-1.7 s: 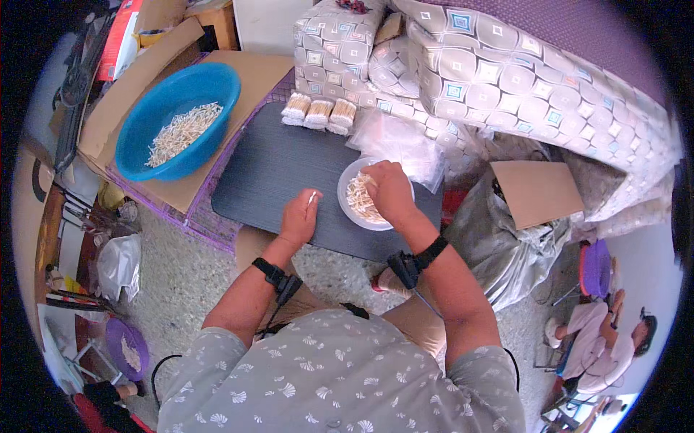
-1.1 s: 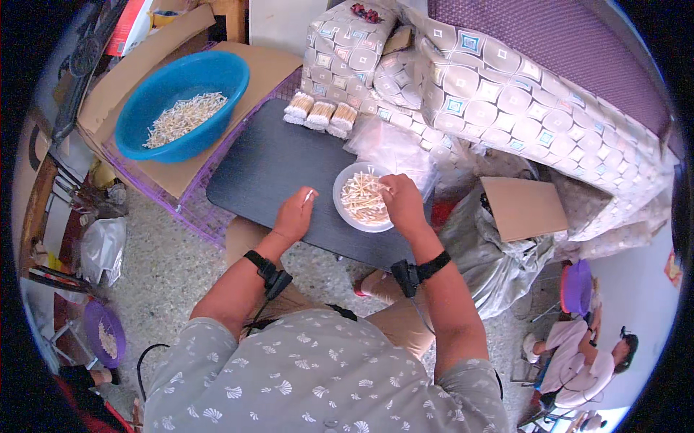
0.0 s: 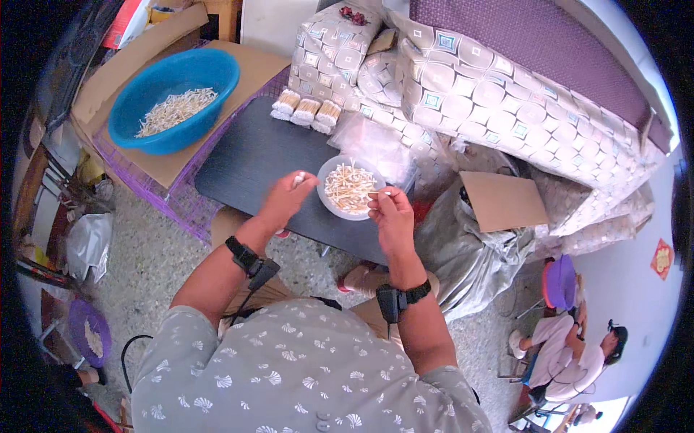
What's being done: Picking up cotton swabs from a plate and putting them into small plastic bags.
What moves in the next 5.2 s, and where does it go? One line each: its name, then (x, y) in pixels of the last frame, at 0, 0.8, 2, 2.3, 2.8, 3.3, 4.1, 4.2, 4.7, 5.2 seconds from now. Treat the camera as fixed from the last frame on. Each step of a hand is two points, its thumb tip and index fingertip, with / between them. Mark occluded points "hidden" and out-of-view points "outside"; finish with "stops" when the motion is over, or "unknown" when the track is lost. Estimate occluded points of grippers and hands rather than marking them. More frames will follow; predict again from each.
bunch of cotton swabs: (298, 181) (319, 204) (327, 212) (326, 217) (326, 214) (331, 217) (294, 187) (298, 190) (301, 193) (296, 189)
single cotton swab: (380, 194) (348, 220) (346, 228) (345, 228) (343, 224) hidden hidden hidden hidden hidden
left hand: (313, 181)/(313, 182) (342, 212)/(344, 210) (343, 217)/(346, 220) (345, 224)/(349, 228) (344, 220)/(345, 224) (341, 218)/(344, 230) (297, 187)/(300, 183) stops
right hand: (382, 193)/(381, 193) (351, 230)/(351, 228) (344, 240)/(344, 241) (340, 243)/(345, 245) (343, 241)/(346, 238) (337, 240)/(346, 234) (369, 186)/(370, 181) (368, 176)/(371, 172) (356, 165)/(362, 168) (386, 181)/(386, 181)

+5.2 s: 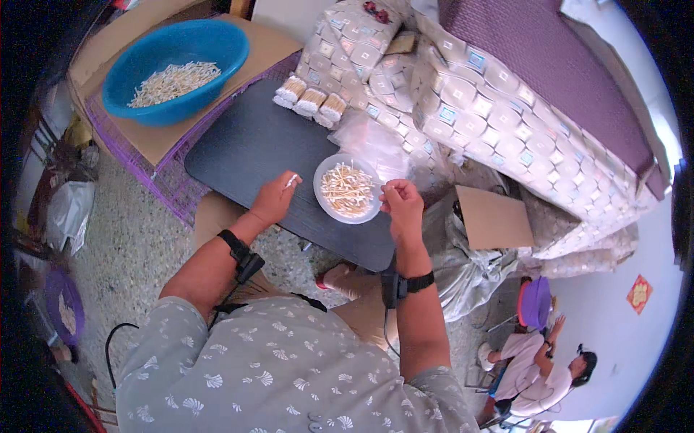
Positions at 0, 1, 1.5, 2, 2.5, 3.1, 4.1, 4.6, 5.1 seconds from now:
bunch of cotton swabs: (292, 182) (316, 211) (327, 226) (329, 221) (328, 223) (329, 222) (280, 181) (283, 187) (283, 186)
single cotton swab: (384, 195) (347, 227) (360, 233) (345, 235) (345, 235) hidden hidden hidden hidden
left hand: (295, 183)/(296, 180) (338, 222)/(342, 219) (346, 239)/(343, 240) (348, 232)/(351, 232) (344, 236)/(347, 236) (345, 230)/(341, 234) (290, 178)/(291, 181) (291, 184)/(292, 185) (292, 184)/(294, 184)
right hand: (387, 187)/(386, 187) (353, 236)/(353, 234) (350, 240)/(351, 235) (340, 247)/(338, 245) (334, 248)/(342, 250) (339, 247)/(343, 246) (364, 182)/(364, 181) (349, 169)/(352, 171) (376, 168)/(375, 170)

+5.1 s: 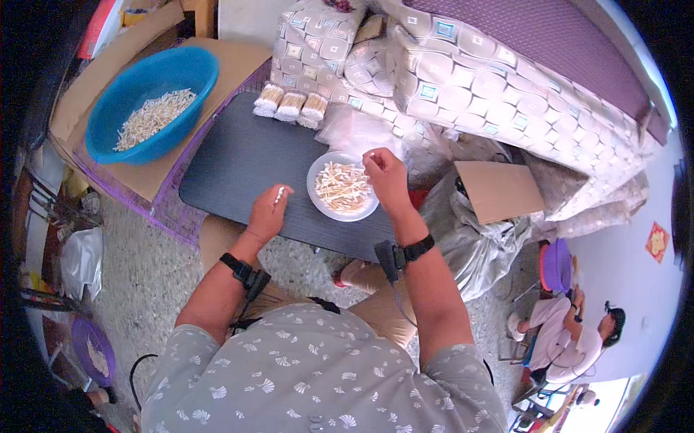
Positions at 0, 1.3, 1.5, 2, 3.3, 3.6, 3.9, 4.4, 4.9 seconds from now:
bunch of cotton swabs: (279, 196) (313, 223) (322, 232) (334, 240) (315, 237) (294, 219) (276, 187) (275, 188) (271, 184)
single cotton swab: (374, 159) (334, 245) (339, 250) (366, 250) (331, 251) (311, 240) hidden hidden hidden
left hand: (287, 192)/(289, 192) (335, 231)/(338, 234) (342, 238)/(342, 242) (353, 248)/(351, 252) (332, 241)/(338, 248) (310, 222)/(315, 234) (284, 184)/(294, 193) (283, 185)/(284, 186) (281, 183)/(283, 184)
right hand: (368, 160)/(367, 163) (334, 257)/(330, 259) (335, 261)/(336, 262) (366, 254)/(367, 254) (324, 257)/(334, 251) (325, 247)/(329, 242) (353, 199)/(353, 194) (329, 165)/(334, 163) (334, 154)/(338, 156)

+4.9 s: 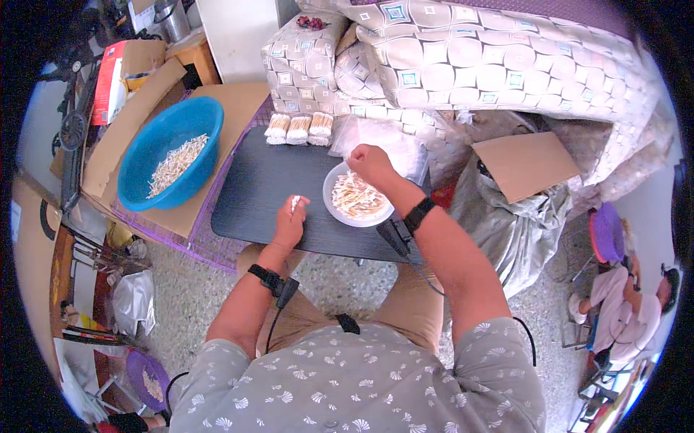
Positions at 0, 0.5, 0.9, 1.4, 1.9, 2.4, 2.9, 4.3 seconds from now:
bunch of cotton swabs: (294, 205) (307, 213) (310, 229) (332, 247) (331, 238) (338, 243) (321, 235) (329, 181)
single cotton swab: hidden (351, 210) (345, 231) (361, 238) (355, 250) hidden hidden hidden
left hand: (302, 201)/(306, 202) (326, 210)/(335, 208) (332, 230)/(338, 223) (354, 250)/(355, 251) (348, 237)/(355, 242) (359, 246)/(360, 251) (329, 224)/(340, 236) (334, 188)/(332, 183)
right hand: (347, 164)/(353, 166) (353, 212)/(354, 212) (355, 238)/(353, 237) (360, 245)/(360, 240) (355, 258)/(354, 260) (353, 262)/(362, 260) (379, 237)/(381, 232) (395, 208)/(396, 197)

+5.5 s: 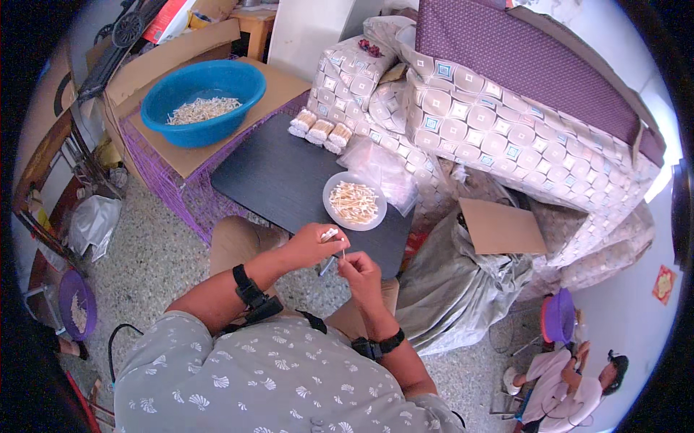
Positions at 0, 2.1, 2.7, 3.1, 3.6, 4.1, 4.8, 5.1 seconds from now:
bunch of cotton swabs: (329, 235) (326, 250) (330, 256) (333, 266) (333, 257) (340, 254) (338, 246) (338, 246)
left hand: (343, 245)/(343, 247) (347, 260)/(349, 264) (338, 272)/(343, 268) (337, 280)/(340, 277) (328, 234)/(343, 252) (339, 245)/(344, 250) (337, 252)/(337, 263) (336, 252)/(337, 265)
right hand: (341, 261)/(342, 264) (328, 268)/(332, 232) (336, 263)/(337, 244) (332, 269)/(332, 259) (347, 253)/(348, 252) (344, 256)/(344, 252) (343, 260)/(354, 231) (343, 258)/(355, 227)

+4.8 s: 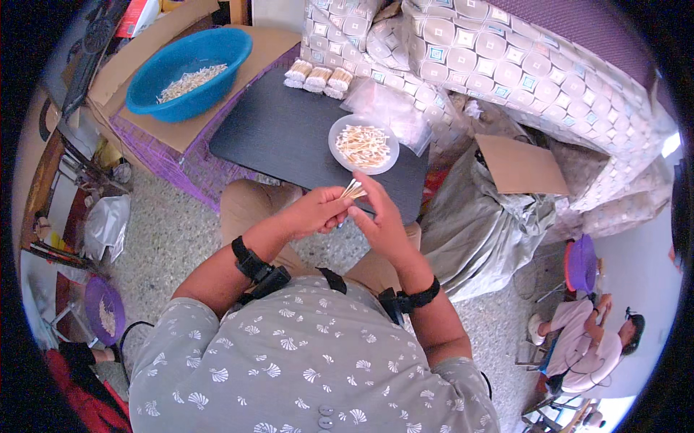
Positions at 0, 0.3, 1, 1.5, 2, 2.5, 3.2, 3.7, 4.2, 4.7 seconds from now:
bunch of cotton swabs: (350, 192) (350, 191) (348, 208) (343, 209) (374, 187) (374, 195) (374, 201) (373, 199) (376, 193) (336, 212)
small clear plastic bag: hidden hidden hidden hidden hidden hidden hidden (377, 94) (333, 99) (333, 174)
left hand: (350, 198)/(351, 211) (348, 198)/(351, 213) (343, 207)/(347, 221) (336, 207)/(339, 218) (341, 149)/(343, 145) (368, 88)/(377, 85) (366, 92)/(368, 91) (372, 83)/(372, 81) (322, 95)/(319, 98) (321, 179)/(320, 180)
right hand: (357, 206)/(366, 173) (357, 203)/(367, 169) (353, 202)/(353, 202) (349, 206)/(345, 203) (387, 189)/(383, 186) (387, 197)/(384, 195) (387, 201)/(384, 199) (386, 200)/(383, 197) (387, 195)/(385, 193) (354, 204)/(350, 205)

